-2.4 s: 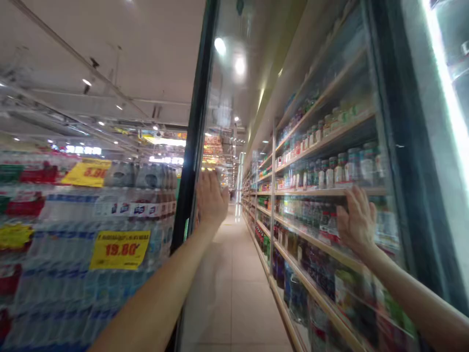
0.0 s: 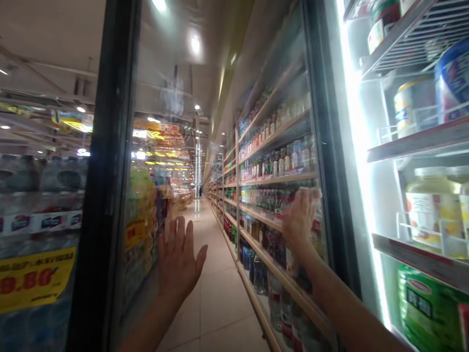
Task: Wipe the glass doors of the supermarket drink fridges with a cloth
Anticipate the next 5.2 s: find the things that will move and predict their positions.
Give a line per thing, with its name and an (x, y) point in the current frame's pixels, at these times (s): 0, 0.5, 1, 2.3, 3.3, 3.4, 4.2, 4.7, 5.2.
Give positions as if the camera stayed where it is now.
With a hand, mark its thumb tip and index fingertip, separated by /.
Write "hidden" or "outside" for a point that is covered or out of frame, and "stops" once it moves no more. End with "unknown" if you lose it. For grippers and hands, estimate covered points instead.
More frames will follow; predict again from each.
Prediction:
crumpled white cloth: (311, 196) (248, 228) (290, 213) (144, 343) (234, 304) (260, 259) (273, 265) (217, 305) (193, 278)
left hand: (201, 246)/(191, 222) (200, 245)/(192, 222) (202, 246)/(193, 222) outside/(121, 338) (201, 339)/(207, 307) (213, 342)/(222, 312) (272, 283)/(276, 265) (209, 319)/(224, 310) unknown
right hand: (283, 211)/(296, 192) (254, 246)/(248, 224) (264, 239)/(271, 216) outside/(128, 350) (236, 329)/(219, 310) (255, 295)/(248, 273) (292, 285)/(301, 262) (288, 299)/(292, 275) (289, 301)/(290, 276)

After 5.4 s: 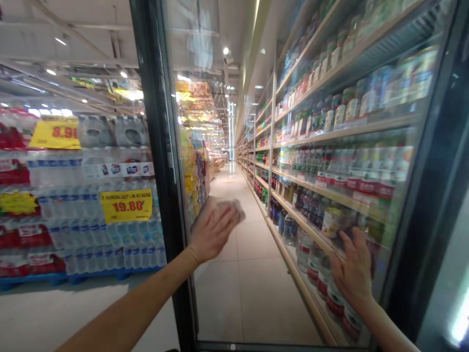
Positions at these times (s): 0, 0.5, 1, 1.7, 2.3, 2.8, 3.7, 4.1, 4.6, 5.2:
crumpled white cloth: (232, 211) (277, 256) (298, 196) (334, 266) (385, 212) (368, 279) (302, 199) (268, 169) (227, 210) (199, 165)
left hand: (225, 244)/(241, 236) (260, 256)/(279, 249) (289, 228)/(308, 216) (327, 274)/(345, 264) (369, 246)/(387, 234) (359, 291)/(373, 282) (292, 226)/(308, 213) (270, 212)/(286, 198) (223, 218)/(233, 204) (226, 194)/(223, 175)
right hand: (334, 253)/(341, 233) (333, 260)/(336, 239) (340, 261)/(339, 238) (362, 272)/(365, 249) (398, 283)/(410, 260) (406, 297)/(417, 273) (329, 243)/(334, 221) (312, 235)/(313, 215) (312, 236)/(313, 216) unknown

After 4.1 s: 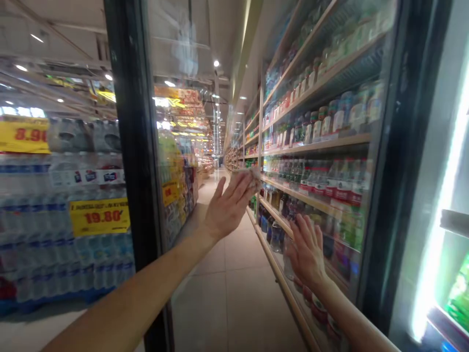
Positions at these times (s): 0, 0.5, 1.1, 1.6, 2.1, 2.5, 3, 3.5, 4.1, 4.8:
crumpled white cloth: (248, 180) (207, 221) (178, 176) (203, 173) (238, 177) (248, 176) (219, 159) (183, 175) (210, 228) (199, 197)
left hand: (249, 222)/(264, 208) (203, 229)/(212, 215) (205, 205)/(203, 186) (213, 191)/(211, 171) (232, 192)/(237, 174) (241, 194)/(248, 176) (227, 183)/(229, 163) (210, 205)/(211, 185) (210, 249)/(218, 234) (214, 225)/(216, 207)

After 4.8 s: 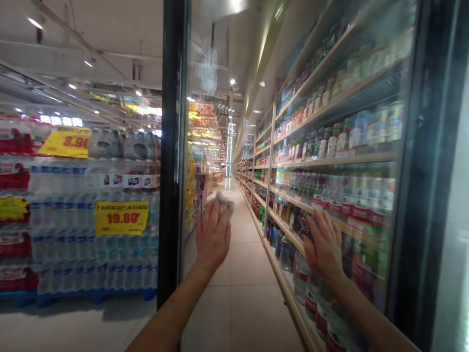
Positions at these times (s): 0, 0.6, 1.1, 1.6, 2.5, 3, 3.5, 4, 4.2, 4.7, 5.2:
crumpled white cloth: (222, 203) (271, 200) (254, 167) (264, 169) (373, 181) (363, 174) (272, 184) (273, 210) (385, 226) (359, 234) (345, 248)
left hand: (234, 232)/(238, 215) (260, 209)/(269, 192) (269, 199)/(274, 180) (243, 207)/(235, 181) (242, 205)/(238, 182) (242, 205)/(238, 182) (242, 204)/(236, 183) (250, 231)/(252, 211) (251, 233)/(252, 213) (252, 232)/(253, 212) (254, 255)/(257, 235)
right hand: (307, 236)/(308, 216) (310, 237)/(309, 218) (312, 240)/(312, 218) (259, 198)/(257, 179) (327, 199)/(349, 181) (349, 197)/(366, 176) (275, 210)/(276, 189) (280, 235)/(279, 215) (336, 238)/(358, 223) (325, 251)/(344, 236) (326, 271)/(342, 254)

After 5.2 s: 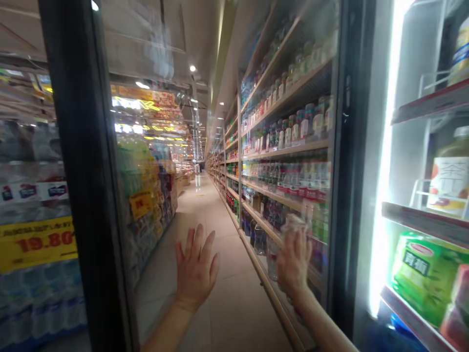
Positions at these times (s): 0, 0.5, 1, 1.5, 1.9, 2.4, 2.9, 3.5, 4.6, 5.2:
crumpled white cloth: (295, 228) (248, 255) (223, 277) (279, 249) (258, 269) (257, 256) (224, 209) (198, 254) (226, 132) (329, 111)
left hand: (214, 255)/(213, 233) (204, 274)/(208, 252) (191, 288)/(193, 265) (197, 289)/(198, 266) (200, 301)/(203, 278) (195, 306)/(197, 280) (170, 306)/(170, 280) (166, 286)/(164, 262) (199, 164)/(189, 142) (193, 143)/(183, 119)
right hand: (282, 252)/(292, 234) (255, 276)/(254, 257) (240, 291)/(223, 274) (275, 273)/(272, 256) (267, 292)/(262, 273) (253, 283)/(247, 263) (225, 257)/(214, 239) (214, 264)/(197, 252) (235, 155)/(233, 134) (303, 129)/(311, 115)

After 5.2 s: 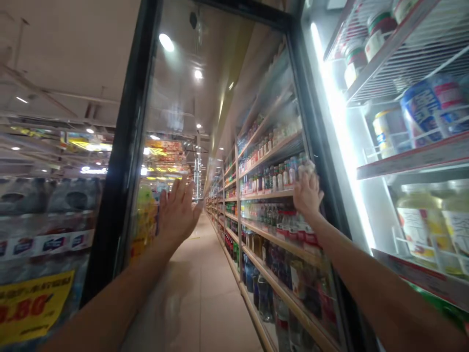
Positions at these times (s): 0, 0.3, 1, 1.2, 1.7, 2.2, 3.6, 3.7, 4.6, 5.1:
crumpled white cloth: (306, 170) (243, 173) (228, 163) (212, 172) (212, 151) (134, 189) (258, 180) (246, 193) (269, 205) (276, 212)
left hand: (200, 201)/(194, 182) (198, 197)/(190, 178) (177, 196)/(168, 178) (171, 197)/(162, 177) (151, 203)/(146, 179) (123, 206)/(111, 179) (184, 233)/(177, 211) (185, 233)/(177, 210) (187, 233)/(177, 210) (199, 246)/(193, 223)
right hand: (289, 183)/(293, 172) (254, 189)/(251, 175) (225, 186)/(226, 170) (207, 191)/(206, 173) (196, 178)/(197, 162) (148, 218)/(140, 200) (245, 212)/(244, 194) (242, 219)/(239, 201) (276, 223)/(276, 204) (272, 236)/(270, 217)

